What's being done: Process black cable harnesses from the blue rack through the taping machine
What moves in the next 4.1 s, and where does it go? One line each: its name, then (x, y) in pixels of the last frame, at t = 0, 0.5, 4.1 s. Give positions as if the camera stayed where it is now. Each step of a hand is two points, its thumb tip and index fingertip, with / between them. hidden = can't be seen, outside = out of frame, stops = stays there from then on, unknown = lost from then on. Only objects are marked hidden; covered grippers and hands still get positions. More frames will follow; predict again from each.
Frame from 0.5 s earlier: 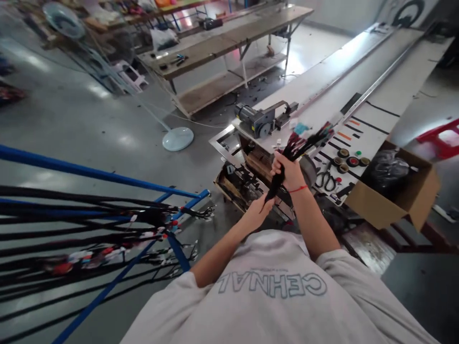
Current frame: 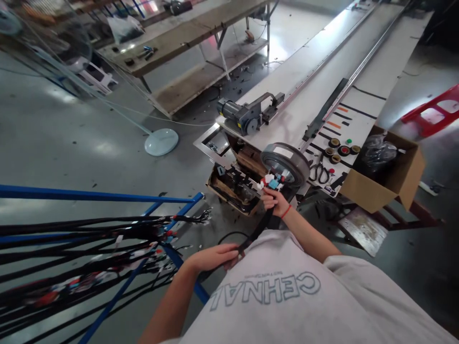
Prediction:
black cable harness with connectors: (258, 229) (270, 177) (283, 155)
left hand: (243, 253)/(239, 262) (264, 181)/(263, 189) (274, 177)/(267, 173)

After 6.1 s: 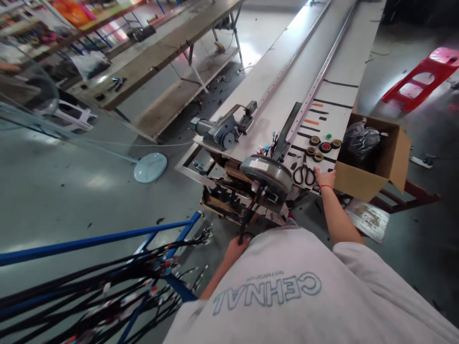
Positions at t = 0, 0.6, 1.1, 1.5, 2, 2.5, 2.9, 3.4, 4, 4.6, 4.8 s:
black cable harness with connectors: (250, 210) (259, 199) (258, 199) (250, 204) (256, 198) (253, 203) (252, 211) (252, 204) stops
left hand: (250, 238)/(245, 244) (255, 203)/(255, 213) (254, 204)/(255, 211) (245, 215)/(246, 221) (253, 200)/(255, 210) (255, 215)/(250, 221) (248, 231)/(246, 239) (249, 210)/(251, 217) (255, 203)/(256, 210) (249, 229)/(244, 239) (246, 230)/(246, 234)

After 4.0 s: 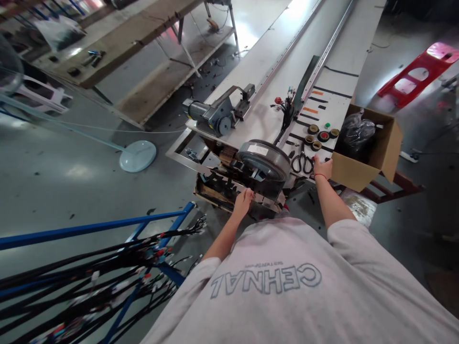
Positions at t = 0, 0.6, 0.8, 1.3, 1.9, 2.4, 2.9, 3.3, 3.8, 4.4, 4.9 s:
black cable harness with connectors: (252, 187) (251, 191) (251, 190) (252, 187) (285, 133) (290, 122) (292, 118) (290, 126) (285, 123) (283, 126) (288, 129)
black scissors: (302, 161) (302, 161) (302, 161) (302, 161) (302, 161) (302, 161) (302, 161) (298, 154) (289, 199) (308, 191) (299, 164)
left hand: (252, 189)/(253, 197) (246, 216)/(241, 225) (243, 216)/(243, 220) (248, 201)/(250, 202) (249, 188)/(252, 188) (250, 178)/(253, 182) (260, 175)/(260, 178) (262, 177)/(257, 178) (247, 164)/(243, 165) (249, 172)/(250, 188) (261, 174)/(264, 177)
right hand: (316, 156)/(328, 160) (316, 156)/(328, 160) (316, 157)/(329, 160) (316, 157)/(328, 160) (308, 148)/(315, 139) (237, 133)/(248, 142) (266, 136)/(267, 153) (290, 160)/(293, 161) (286, 198)/(280, 196) (301, 180)/(301, 200) (300, 163)/(302, 162)

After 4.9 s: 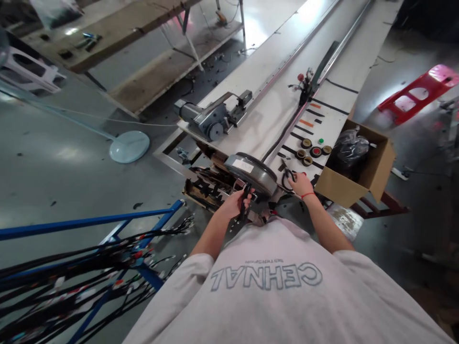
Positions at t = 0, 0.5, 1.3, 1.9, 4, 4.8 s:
left hand: (247, 187)/(249, 190) (246, 192)/(248, 187) (235, 214)/(236, 225) (232, 198)/(232, 207) (239, 211)/(240, 213) (237, 205)/(237, 208)
right hand: (289, 177)/(292, 175) (308, 144)/(319, 141) (306, 145)/(319, 139) (241, 204)/(237, 197) (307, 169)/(319, 174) (305, 170)/(316, 179)

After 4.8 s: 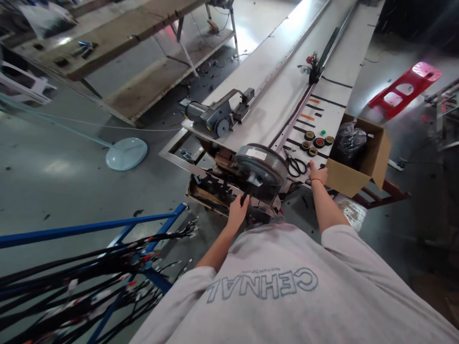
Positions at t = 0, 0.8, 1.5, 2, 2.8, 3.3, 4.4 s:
black cable harness with connectors: (285, 126) (288, 125) (289, 124) (289, 120) (291, 120) (290, 119) (294, 114)
left hand: (249, 197)/(248, 201) (237, 224)/(236, 229) (245, 199)/(247, 204) (249, 197)/(249, 205) (231, 219)/(233, 219) (243, 201)/(244, 205) (240, 214)/(241, 222)

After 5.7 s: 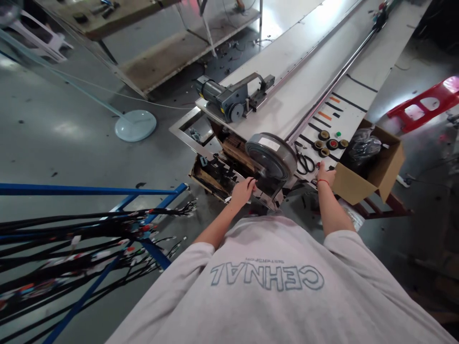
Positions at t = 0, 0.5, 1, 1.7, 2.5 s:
black cable harness with connectors: (319, 103) (324, 96) (322, 101) (316, 108) (311, 110)
black scissors: (304, 161) (304, 161) (306, 160) (264, 179) (310, 166)
left hand: (254, 180)/(256, 185) (255, 178)/(252, 185) (267, 169)/(264, 178) (249, 160)/(243, 161) (248, 178)/(241, 186)
right hand: (321, 163)/(329, 171) (280, 129)/(280, 129) (294, 163)/(291, 160) (256, 174)/(258, 197) (266, 174)/(264, 185)

